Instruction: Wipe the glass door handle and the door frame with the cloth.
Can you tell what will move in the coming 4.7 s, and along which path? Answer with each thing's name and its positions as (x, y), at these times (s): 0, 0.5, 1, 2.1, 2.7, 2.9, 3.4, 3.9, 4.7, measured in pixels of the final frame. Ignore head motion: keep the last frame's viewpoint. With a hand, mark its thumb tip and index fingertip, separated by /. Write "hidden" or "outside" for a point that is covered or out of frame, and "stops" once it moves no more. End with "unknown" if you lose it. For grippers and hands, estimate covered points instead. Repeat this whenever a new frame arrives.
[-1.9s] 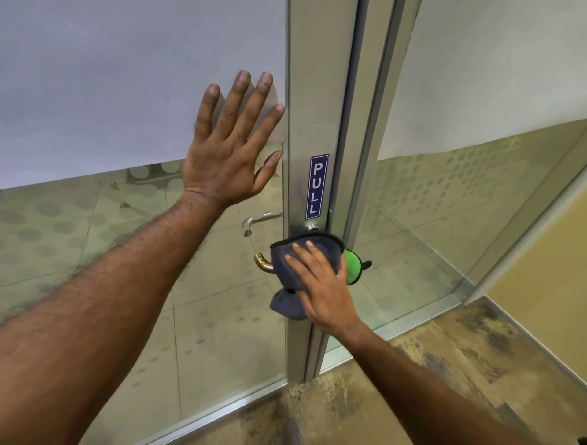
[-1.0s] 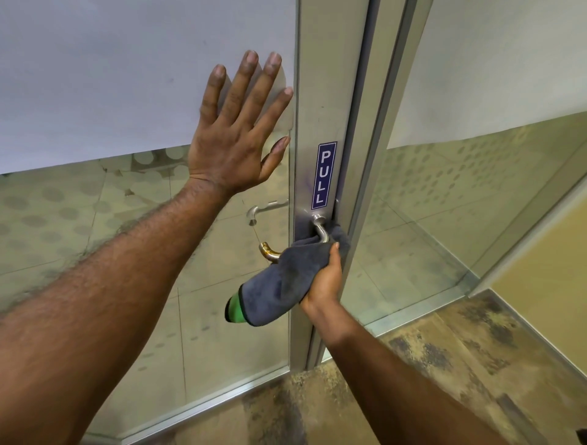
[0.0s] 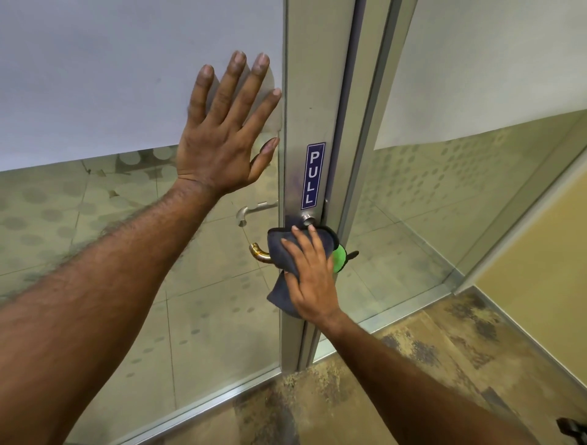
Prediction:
grey and green microfiber cloth: (303, 266) (290, 270) (276, 276) (285, 269) (281, 270) (273, 272) (286, 265) (284, 266) (230, 280)
right hand: (285, 269)/(284, 238) (261, 269)/(269, 241) (239, 230)/(258, 232) (252, 269)/(255, 244) (275, 238)/(279, 233) (244, 248)/(259, 241) (270, 270)/(270, 240) (320, 236)/(321, 230) (252, 238)/(276, 251)

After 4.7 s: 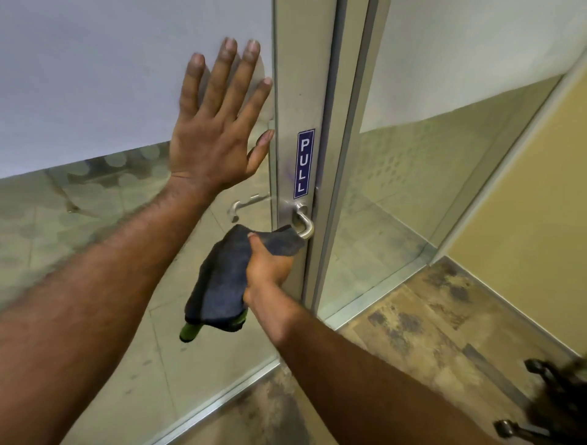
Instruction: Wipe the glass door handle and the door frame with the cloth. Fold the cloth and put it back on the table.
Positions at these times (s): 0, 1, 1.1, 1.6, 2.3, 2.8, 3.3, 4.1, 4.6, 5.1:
grey and green microfiber cloth: (231, 277) (280, 255) (281, 254) (295, 267) (243, 297) (272, 317) (296, 253) (336, 277) (362, 266) (399, 283)
left hand: (274, 125)/(270, 62) (272, 127)/(265, 76) (272, 127)/(264, 78) (270, 127)/(265, 72) (271, 126)/(263, 75) (272, 129)/(264, 78) (262, 138)/(260, 91) (332, 223)/(335, 223) (344, 214)/(349, 215) (353, 238)/(365, 249)
right hand: (249, 233)/(272, 243) (252, 264)/(257, 232) (263, 262)/(251, 233) (295, 250)/(317, 221) (255, 265)/(248, 256) (259, 298)/(257, 281) (279, 237)/(287, 205) (337, 237)/(331, 212) (373, 297)/(397, 243) (442, 243)/(433, 250)

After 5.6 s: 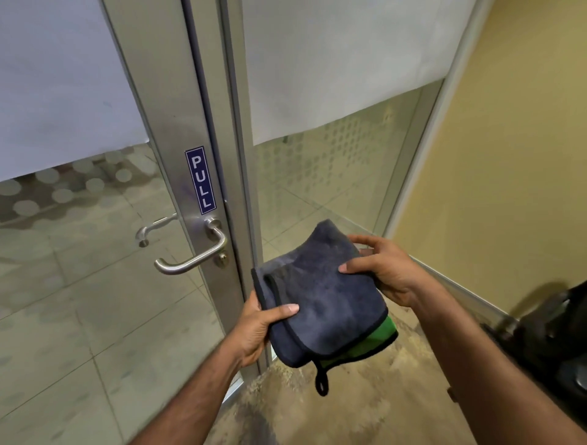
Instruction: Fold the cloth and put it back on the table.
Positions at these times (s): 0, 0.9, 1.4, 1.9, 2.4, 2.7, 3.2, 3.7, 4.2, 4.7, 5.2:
grey and green microfiber cloth: (323, 298) (342, 275) (365, 279) (395, 292) (461, 321) (503, 363) outside outside outside outside outside
left hand: (299, 312)/(286, 283) (318, 284)/(314, 245) (343, 263)/(327, 264) (373, 274)/(364, 269) (465, 322)/(440, 300) (522, 367)/(509, 349) (539, 432)/(552, 432) outside outside outside outside
right hand: (338, 271)/(340, 242) (379, 284)/(374, 255) (403, 253)/(402, 254) (419, 291)/(421, 277) (461, 325)/(474, 317) (474, 389)/(501, 350) outside outside outside outside outside

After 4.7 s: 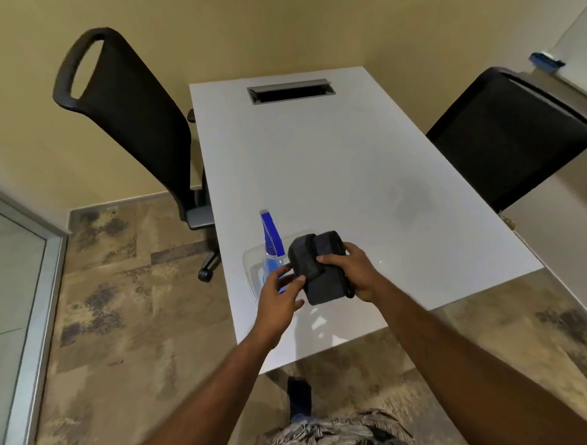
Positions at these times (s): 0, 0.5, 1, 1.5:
grey and green microfiber cloth: (320, 267) (307, 255) (301, 264) (298, 265)
left hand: (298, 276)/(292, 266) (292, 271)/(260, 244) (289, 272)/(267, 251) (288, 290)/(259, 253)
right hand: (316, 258)/(326, 246) (306, 246)/(315, 236) (302, 255)/(305, 251) (298, 257)/(310, 245)

